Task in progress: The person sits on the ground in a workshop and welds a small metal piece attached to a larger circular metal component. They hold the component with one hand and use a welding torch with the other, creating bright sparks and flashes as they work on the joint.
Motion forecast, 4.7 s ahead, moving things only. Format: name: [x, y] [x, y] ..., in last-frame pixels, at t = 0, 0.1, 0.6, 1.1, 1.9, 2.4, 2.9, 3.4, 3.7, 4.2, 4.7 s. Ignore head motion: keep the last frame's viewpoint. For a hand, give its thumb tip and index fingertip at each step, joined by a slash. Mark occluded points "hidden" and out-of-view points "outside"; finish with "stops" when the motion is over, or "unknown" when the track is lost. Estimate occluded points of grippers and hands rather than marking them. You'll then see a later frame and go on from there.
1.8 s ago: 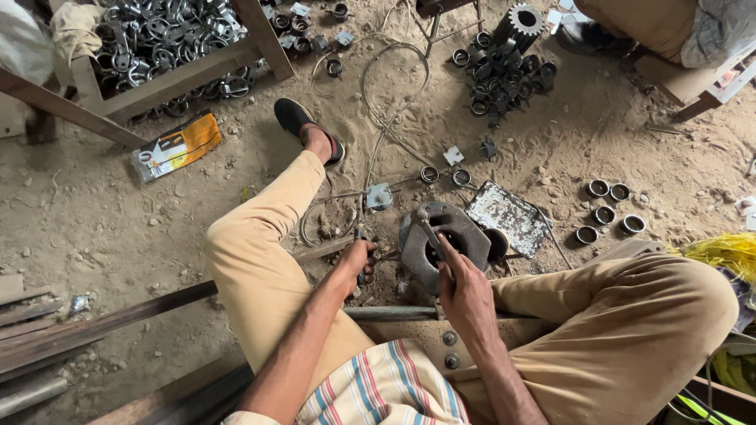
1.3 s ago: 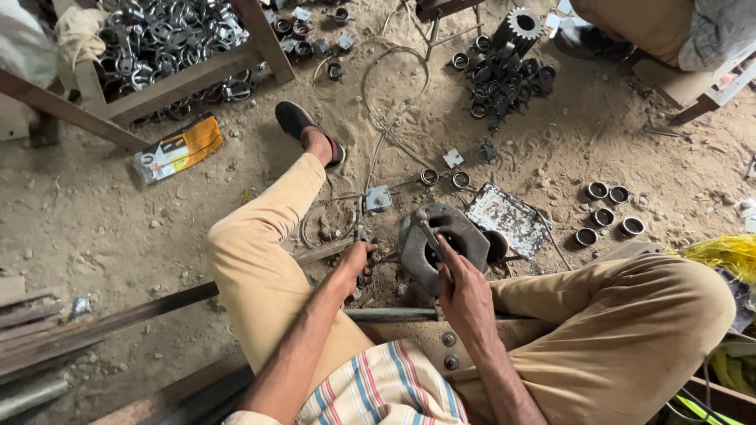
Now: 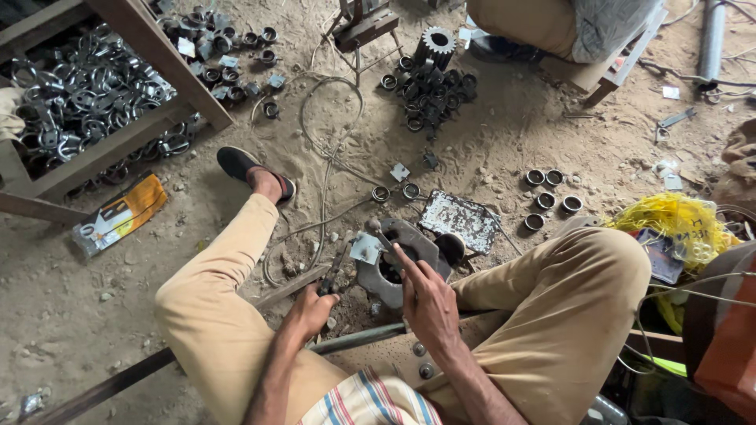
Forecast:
small ball-peen hammer: [386, 244] [387, 245] [387, 243] [383, 243] [417, 236] [404, 251] [413, 241] [404, 254] [405, 271] [391, 307] [372, 350]
dark-handled pliers: [332, 274] [331, 274] [331, 271] [323, 268] [341, 280] [346, 282] [284, 174] [274, 172] [315, 246] [349, 218] [366, 205]
square metal plate with ring: [366, 248] [365, 249] [363, 248] [355, 248] [377, 251] [381, 254] [294, 113] [270, 123] stops
left hand: [335, 296]/[331, 297] [334, 296]/[331, 295] [333, 296]/[330, 299] [328, 290]/[326, 291] [343, 291]/[332, 288] [344, 298]/[340, 302] [294, 175]/[296, 186] [289, 180]/[295, 185] [323, 243]/[327, 250] [348, 226]/[341, 217] [359, 216]/[353, 208]
right hand: [408, 273]/[401, 243] [406, 272]/[399, 243] [404, 274]/[395, 242] [398, 277]/[391, 244] [428, 259]/[423, 231] [422, 279]/[414, 251] [427, 271]/[424, 245] [419, 283]/[413, 254] [427, 308]/[417, 274] [413, 349]/[401, 302] [401, 397]/[389, 348]

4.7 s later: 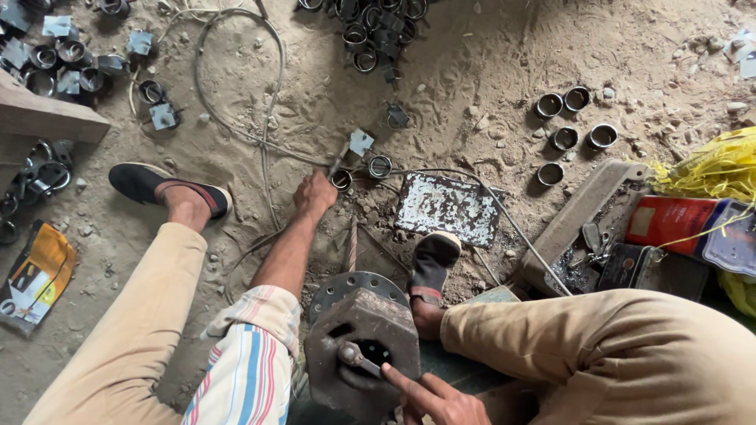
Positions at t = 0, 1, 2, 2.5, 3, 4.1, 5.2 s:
small ball-peen hammer: [372, 367] [394, 277] [386, 283] [386, 280] [380, 283] [407, 287] [384, 285]
dark-handled pliers: [335, 165] [279, 287] [326, 294] [324, 301] stops
square metal plate with ring: [360, 143] [256, 314] [327, 335] [324, 344] stops
left hand: [330, 183]/[321, 172] [303, 301]/[300, 316] [328, 313]/[322, 306] [330, 320]/[320, 306] [331, 318]/[325, 309] [329, 323]/[313, 308] [328, 323]/[311, 307]
right hand: [412, 411]/[390, 365] [418, 308]/[405, 275] [424, 310]/[396, 283] [419, 311]/[397, 280] [412, 310]/[398, 279] [426, 318]/[421, 298] [408, 314]/[407, 294]

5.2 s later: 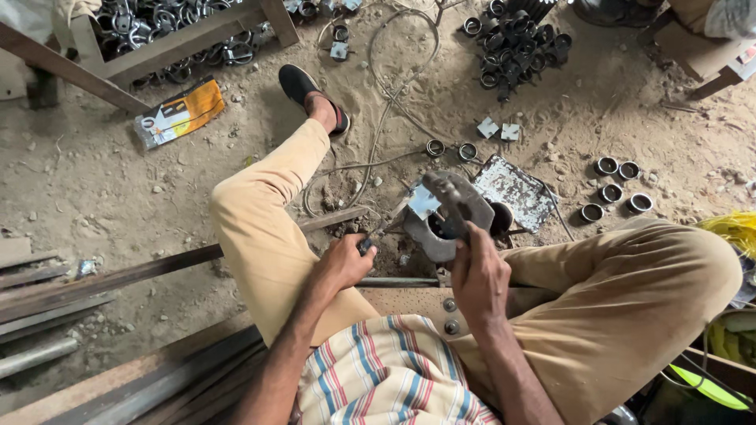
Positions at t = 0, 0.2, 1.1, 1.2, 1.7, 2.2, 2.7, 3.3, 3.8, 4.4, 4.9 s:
small ball-peen hammer: [455, 210] [436, 212] [441, 228] [448, 222] [458, 222] [467, 225] [446, 220] [461, 216] [447, 214] [457, 218] [463, 208]
dark-handled pliers: [376, 235] [378, 235] [376, 234] [375, 235] [380, 234] [373, 231] [370, 228] [372, 227] [372, 229] [375, 200] [370, 209]
square metal plate with ring: [423, 202] [426, 205] [425, 196] [421, 199] [426, 201] [420, 192] [414, 188] [414, 187] [413, 188] [403, 143] [385, 163]
left hand: [373, 248]/[360, 237] [376, 249]/[368, 240] [374, 249]/[364, 238] [375, 249]/[363, 237] [377, 246]/[368, 240] [375, 246]/[362, 234] [371, 242]/[362, 235] [371, 242]/[363, 237] [370, 242]/[360, 235] [392, 212]/[382, 226] [380, 225]/[385, 229]
right hand: [464, 238]/[467, 226] [449, 237]/[453, 234] [451, 259]/[458, 254] [458, 252]/[463, 246] [469, 255]/[473, 238] [471, 249]/[475, 244] [457, 248]/[465, 252] [465, 244]/[470, 242] [454, 241]/[460, 241] [465, 242]/[476, 246] [474, 238]/[481, 217]

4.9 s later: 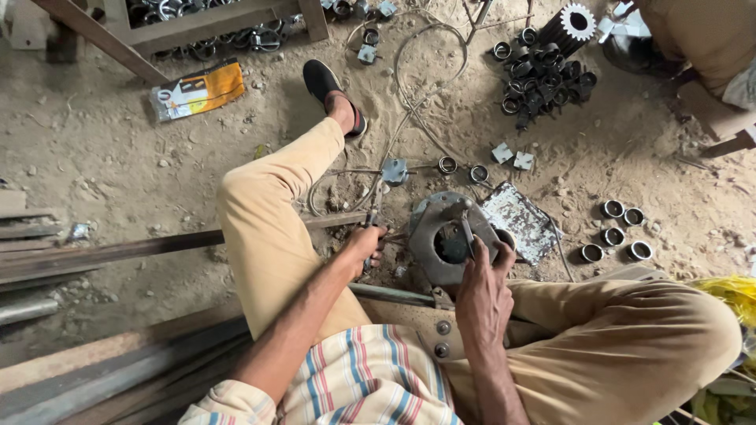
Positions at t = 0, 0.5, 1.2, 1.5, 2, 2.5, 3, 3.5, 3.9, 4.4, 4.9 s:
square metal plate with ring: [395, 171] [403, 175] [406, 175] [407, 175] stops

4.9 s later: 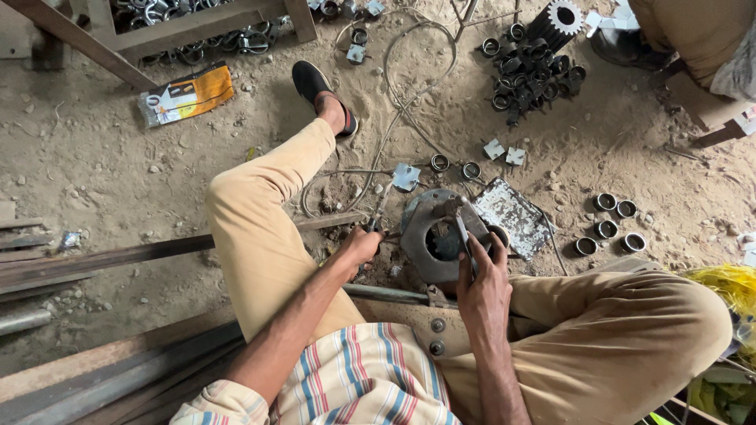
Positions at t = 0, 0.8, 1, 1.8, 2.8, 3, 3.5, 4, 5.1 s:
small ball-peen hammer: [463, 231] [454, 228] [451, 226] [457, 229] [459, 234] [450, 239] [460, 237] [468, 233] [445, 239]
dark-handled pliers: [374, 218] [366, 220] [370, 220] [378, 233] [380, 237] stops
square metal plate with ring: [405, 177] [409, 162] [415, 165] [424, 199] stops
left hand: [379, 235]/[371, 247] [375, 237]/[371, 248] [381, 237]/[372, 248] [372, 247]/[366, 246] stops
right hand: [465, 253]/[471, 235] [456, 252]/[461, 233] [456, 252]/[461, 233] [468, 259]/[469, 235] [468, 263]/[467, 242] [461, 265]/[461, 245] [466, 263]/[470, 247] [473, 265]/[478, 239] [452, 267]/[456, 244]

